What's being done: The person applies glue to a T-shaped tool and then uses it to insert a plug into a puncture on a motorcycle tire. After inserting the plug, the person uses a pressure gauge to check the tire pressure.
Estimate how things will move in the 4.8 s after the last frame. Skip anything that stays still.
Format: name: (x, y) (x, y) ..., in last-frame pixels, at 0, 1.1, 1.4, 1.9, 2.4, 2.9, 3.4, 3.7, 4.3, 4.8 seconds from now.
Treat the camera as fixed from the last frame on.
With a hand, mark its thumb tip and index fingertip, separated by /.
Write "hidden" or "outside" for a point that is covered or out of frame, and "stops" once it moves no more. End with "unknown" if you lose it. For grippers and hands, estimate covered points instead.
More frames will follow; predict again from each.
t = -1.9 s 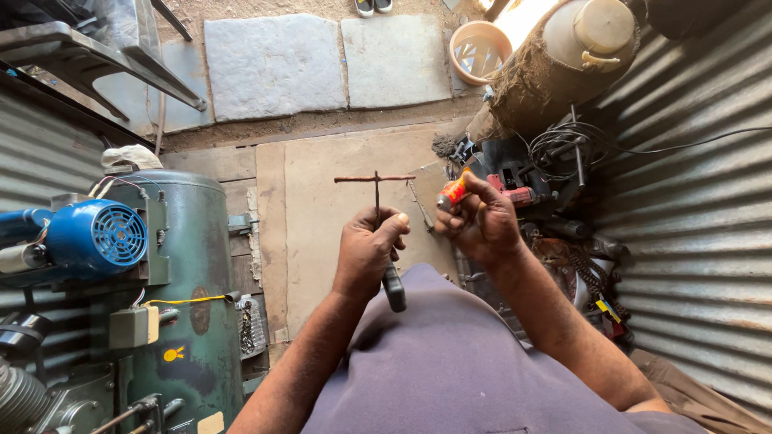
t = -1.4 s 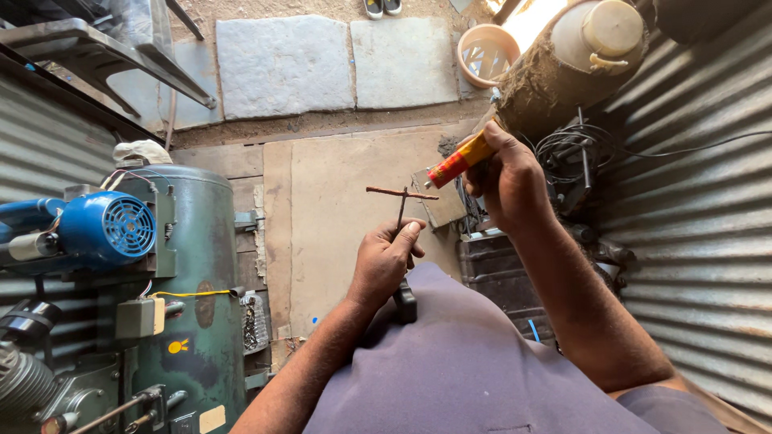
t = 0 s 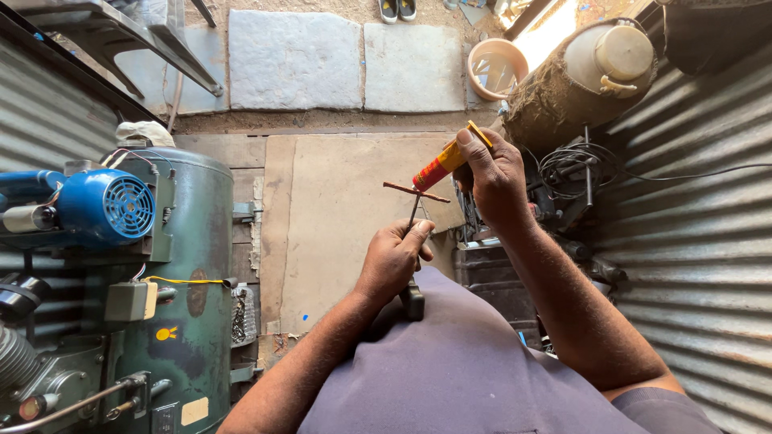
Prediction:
T-handle plug insertion tool with red plug strip: (408, 251) (402, 246) (400, 243) (397, 241) (391, 240) (391, 240) (386, 240) (390, 236) (371, 217) (367, 215)
red and yellow glue tube: (445, 162) (447, 150) (448, 152) (446, 150) (462, 150) (453, 151) (468, 153) (461, 157) (438, 187) (437, 187)
left hand: (428, 222)/(435, 232) (420, 218)/(428, 224) (418, 214)/(427, 218) (416, 213)/(424, 216) (410, 210)/(417, 210) (410, 212)/(417, 210) (406, 213)/(411, 205) (409, 212)/(406, 198) (400, 218)/(406, 191) (400, 217)/(404, 191)
right hand: (467, 133)/(454, 150) (469, 118)/(457, 137) (470, 120)/(458, 139) (469, 119)/(455, 132) (484, 117)/(469, 127) (476, 122)/(461, 135) (486, 121)/(474, 141) (481, 123)/(470, 145) (453, 152)/(442, 166) (453, 157)/(441, 166)

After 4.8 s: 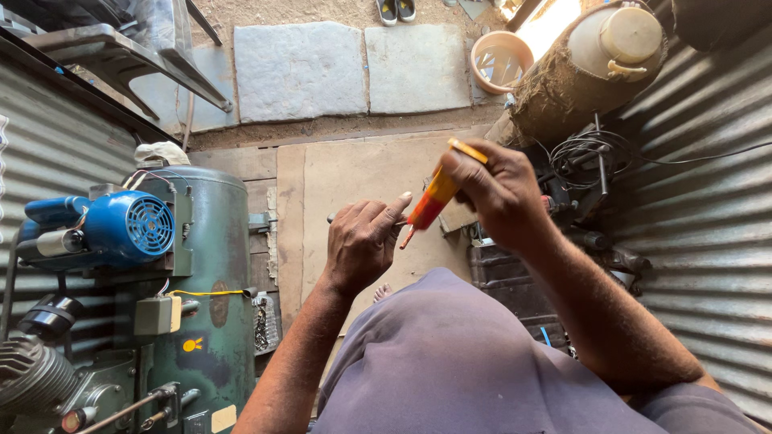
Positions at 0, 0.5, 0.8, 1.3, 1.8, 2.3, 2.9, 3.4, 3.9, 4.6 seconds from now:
T-handle plug insertion tool with red plug strip: (374, 222) (370, 221) (370, 219) (371, 222) (374, 222) (376, 220) (371, 219) (370, 218) (366, 216) (389, 251)
red and yellow glue tube: (439, 190) (438, 195) (442, 187) (449, 178) (460, 162) (450, 174) (440, 195) (441, 196) (442, 192) (455, 173)
left hand: (407, 221)/(408, 195) (404, 220)/(408, 195) (402, 219)/(407, 194) (400, 220)/(407, 197) (400, 220)/(410, 197) (402, 218)/(411, 196) (385, 219)/(405, 201) (388, 217)/(405, 199) (382, 214)/(399, 198) (420, 231)/(425, 241)
right hand: (452, 160)/(442, 169) (448, 162)/(441, 179) (452, 156)/(444, 165) (459, 143)/(452, 153) (470, 127)/(462, 142) (460, 139)/(452, 146) (438, 166)/(438, 178) (439, 168)/(442, 178) (445, 163)/(444, 175) (472, 148)/(464, 157)

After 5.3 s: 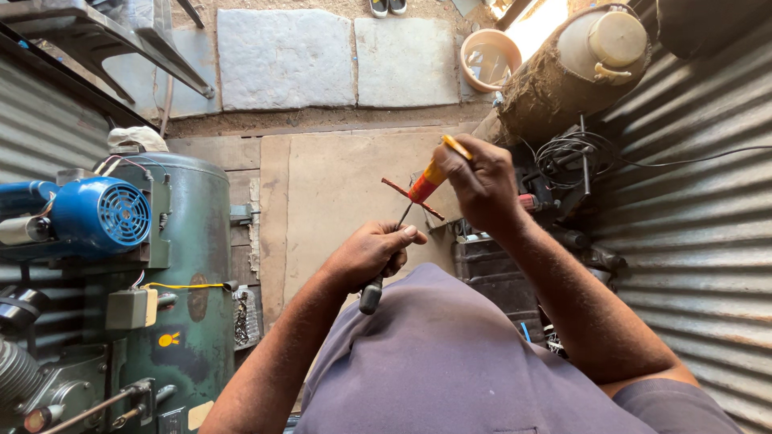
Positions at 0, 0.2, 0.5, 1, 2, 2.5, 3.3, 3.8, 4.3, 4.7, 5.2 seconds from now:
T-handle plug insertion tool with red plug strip: (386, 247) (388, 248) (387, 249) (387, 247) (388, 247) (386, 256) (380, 244) (378, 241) (405, 252) (409, 249) (410, 241)
red and yellow glue tube: (433, 175) (438, 173) (443, 167) (468, 147) (449, 157) (476, 149) (479, 166) (493, 168) (462, 148) (466, 146) (475, 153)
left hand: (413, 229)/(422, 242) (414, 231)/(423, 244) (413, 231)/(424, 244) (410, 217)/(435, 237) (385, 211)/(414, 240) (415, 228)/(434, 244) (407, 217)/(423, 229) (405, 215)/(420, 225) (437, 236)/(441, 245) (444, 232)/(447, 241) (444, 224)/(448, 234)
right hand: (443, 151)/(440, 159) (452, 147)/(446, 155) (457, 141)/(450, 149) (502, 115)/(484, 138) (491, 126)/(462, 142) (523, 110)/(493, 130) (508, 133)/(485, 149) (526, 133)/(505, 145) (490, 108)/(472, 130) (494, 108)/(477, 129) (497, 118)/(481, 129)

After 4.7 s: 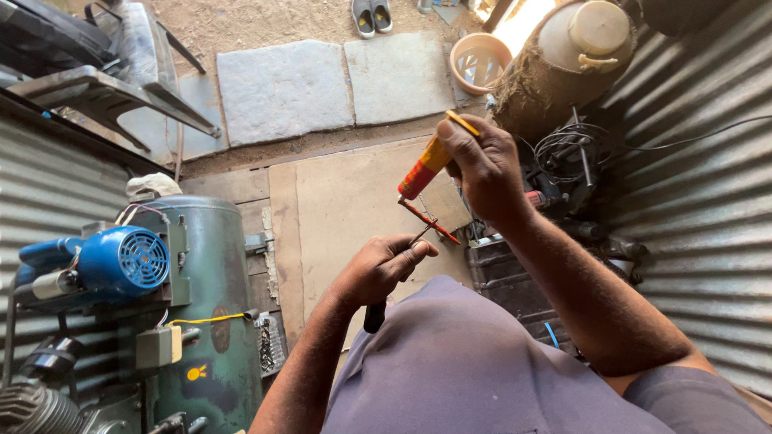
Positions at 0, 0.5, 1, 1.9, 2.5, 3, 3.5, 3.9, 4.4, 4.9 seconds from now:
T-handle plug insertion tool with red plug strip: (394, 266) (394, 258) (404, 248) (432, 229) (398, 243) (416, 237) (419, 243) (413, 245) (428, 236) (452, 226)
red and yellow glue tube: (428, 164) (440, 169) (462, 161) (461, 201) (420, 195) (449, 201) (454, 206) (451, 212) (469, 203) (496, 192)
left hand: (425, 247)/(432, 255) (424, 239)/(432, 248) (433, 226)/(440, 237) (461, 211)/(459, 181) (416, 210)/(414, 197) (443, 210)/(442, 199) (441, 215)/(446, 207) (437, 218)/(443, 210) (458, 209)/(460, 202) (485, 199)/(487, 193)
right hand: (447, 126)/(438, 146) (454, 135)/(444, 145) (481, 123)/(467, 139) (465, 183)/(457, 210) (496, 176)/(484, 184) (486, 168)/(482, 148) (487, 175)/(484, 151) (485, 186)/(479, 159) (493, 169)/(483, 153) (530, 169)/(522, 148)

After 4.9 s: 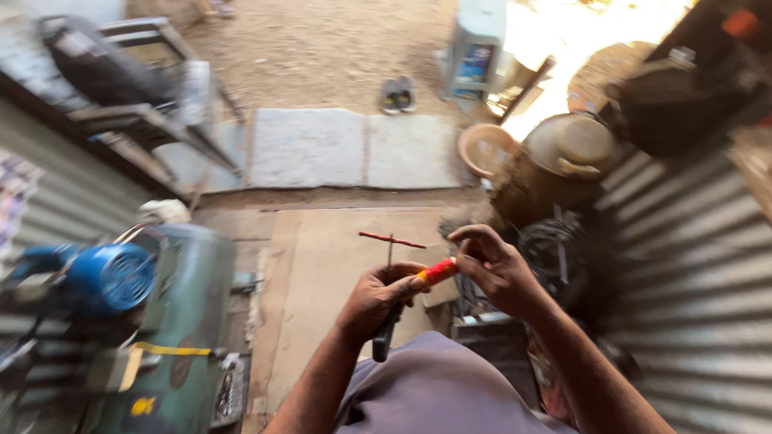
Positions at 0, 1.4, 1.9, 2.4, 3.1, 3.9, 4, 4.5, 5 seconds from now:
T-handle plug insertion tool with red plug strip: (386, 299) (392, 297) (427, 294) (439, 295) (430, 321) (308, 252) (278, 243) (264, 169) (270, 58)
black T-handle reamer tool: hidden hidden outside outside (682, 329) (419, 235) (382, 223) (342, 176) (305, 46)
left hand: (419, 279)/(426, 274) (419, 293)/(417, 292) (453, 291)/(452, 292) (466, 292)/(464, 294) (452, 319)/(449, 309) (320, 253)/(322, 238) (289, 241)/(296, 226) (271, 163)/(283, 158) (279, 58)/(287, 54)

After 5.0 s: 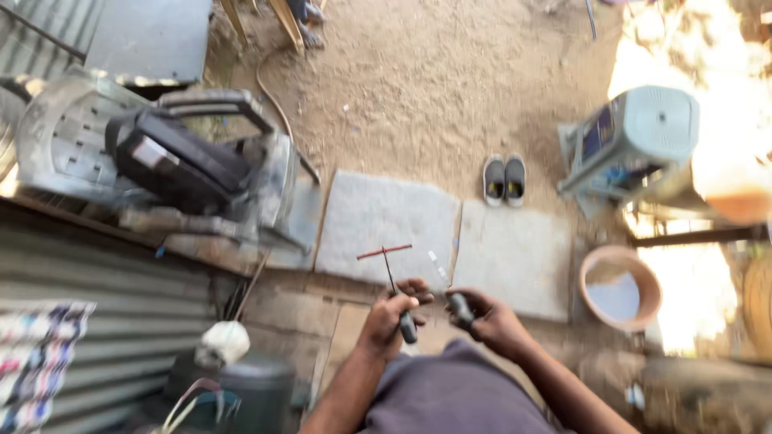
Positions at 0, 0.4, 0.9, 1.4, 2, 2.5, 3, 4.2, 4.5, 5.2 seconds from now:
T-handle plug insertion tool with red plug strip: (397, 299) (419, 157) (471, 43) outside outside outside outside outside outside outside
black T-handle reamer tool: (456, 303) (478, 157) (623, 84) (657, 1) outside outside outside outside outside outside
left hand: (413, 307)/(422, 291) (433, 160)/(439, 151) (482, 46)/(485, 47) outside outside outside outside outside outside outside
right hand: (454, 322)/(450, 298) (475, 177)/(475, 165) (618, 96)/(624, 95) (648, 12)/(646, 17) outside outside outside outside outside outside

